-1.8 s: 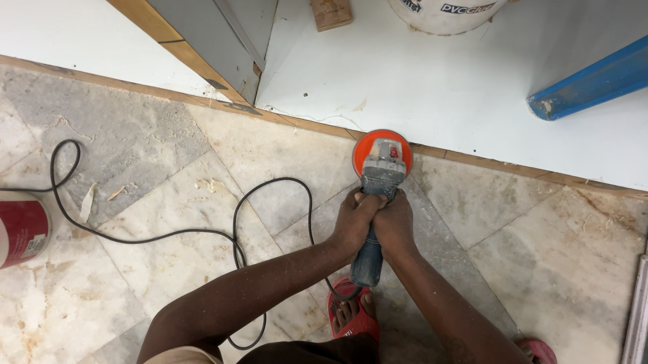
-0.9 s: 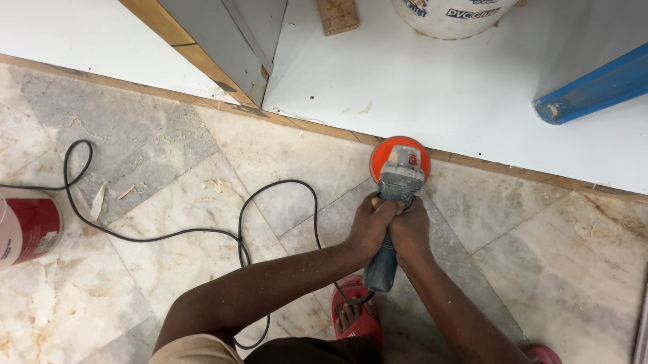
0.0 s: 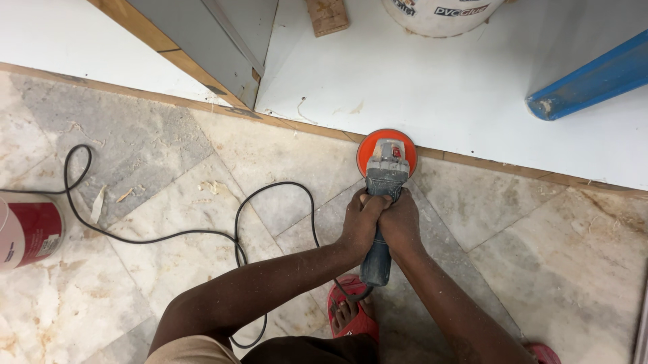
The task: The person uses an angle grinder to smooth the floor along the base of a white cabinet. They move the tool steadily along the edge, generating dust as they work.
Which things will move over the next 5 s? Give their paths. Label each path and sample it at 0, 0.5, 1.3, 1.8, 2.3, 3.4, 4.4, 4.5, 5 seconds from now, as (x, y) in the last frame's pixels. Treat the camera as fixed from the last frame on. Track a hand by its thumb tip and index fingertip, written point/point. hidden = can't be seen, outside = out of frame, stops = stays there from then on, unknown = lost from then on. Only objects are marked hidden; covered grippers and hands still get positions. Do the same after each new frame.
corded angle grinder with orange disc: (384, 190) (403, 197) (350, 185) (342, 176) (329, 151) (313, 171) (276, 164) stops
left hand: (387, 199)/(385, 195) (408, 208)/(405, 201) (354, 198)/(355, 190) (345, 187)/(350, 182) (332, 161)/(334, 154) (313, 176)/(315, 179) (270, 164)/(283, 170) stops
right hand: (363, 196)/(375, 198) (385, 204)/(388, 205) (332, 195)/(341, 192) (325, 187)/(335, 184) (307, 158)/(318, 148) (302, 176)/(308, 180) (262, 170)/(279, 172) stops

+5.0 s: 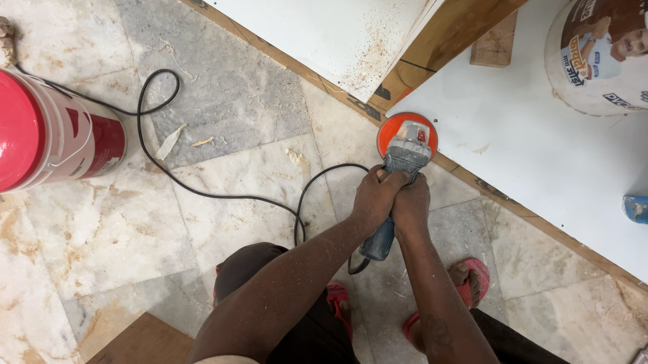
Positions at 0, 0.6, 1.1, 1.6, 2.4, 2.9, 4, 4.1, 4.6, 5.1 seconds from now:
corded angle grinder with orange disc: (400, 172) (405, 177) (407, 178) (418, 190) (424, 195) (431, 203) (425, 206) (422, 202) (433, 212) (465, 232)
left hand: (405, 177)/(398, 179) (412, 180)/(403, 183) (415, 182)/(404, 183) (426, 196)/(411, 194) (430, 202)/(415, 200) (439, 211)/(425, 205) (431, 212)/(417, 208) (429, 210)/(415, 207) (440, 219)/(425, 214) (474, 241)/(455, 230)
right hand: (383, 172)/(392, 177) (391, 177)/(399, 184) (393, 179)/(399, 184) (403, 190)/(410, 193) (406, 195)/(414, 199) (414, 201)/(423, 206) (409, 203)/(416, 207) (407, 201)/(414, 205) (418, 211)/(424, 213) (451, 229)/(453, 231)

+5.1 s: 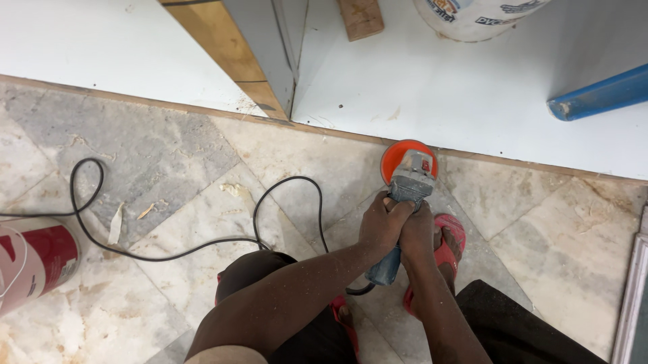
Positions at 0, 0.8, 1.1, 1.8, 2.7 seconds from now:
corded angle grinder with orange disc: (406, 197) (442, 190) (438, 185) (417, 170) (355, 194)
left hand: (410, 203)/(399, 198) (426, 170)/(431, 175) (423, 170)/(429, 168) (406, 190)/(410, 149) (351, 225)/(338, 192)
right hand: (392, 200)/(400, 199) (429, 193)/(434, 176) (431, 185)/(430, 168) (415, 177)/(415, 157) (349, 197)/(339, 188)

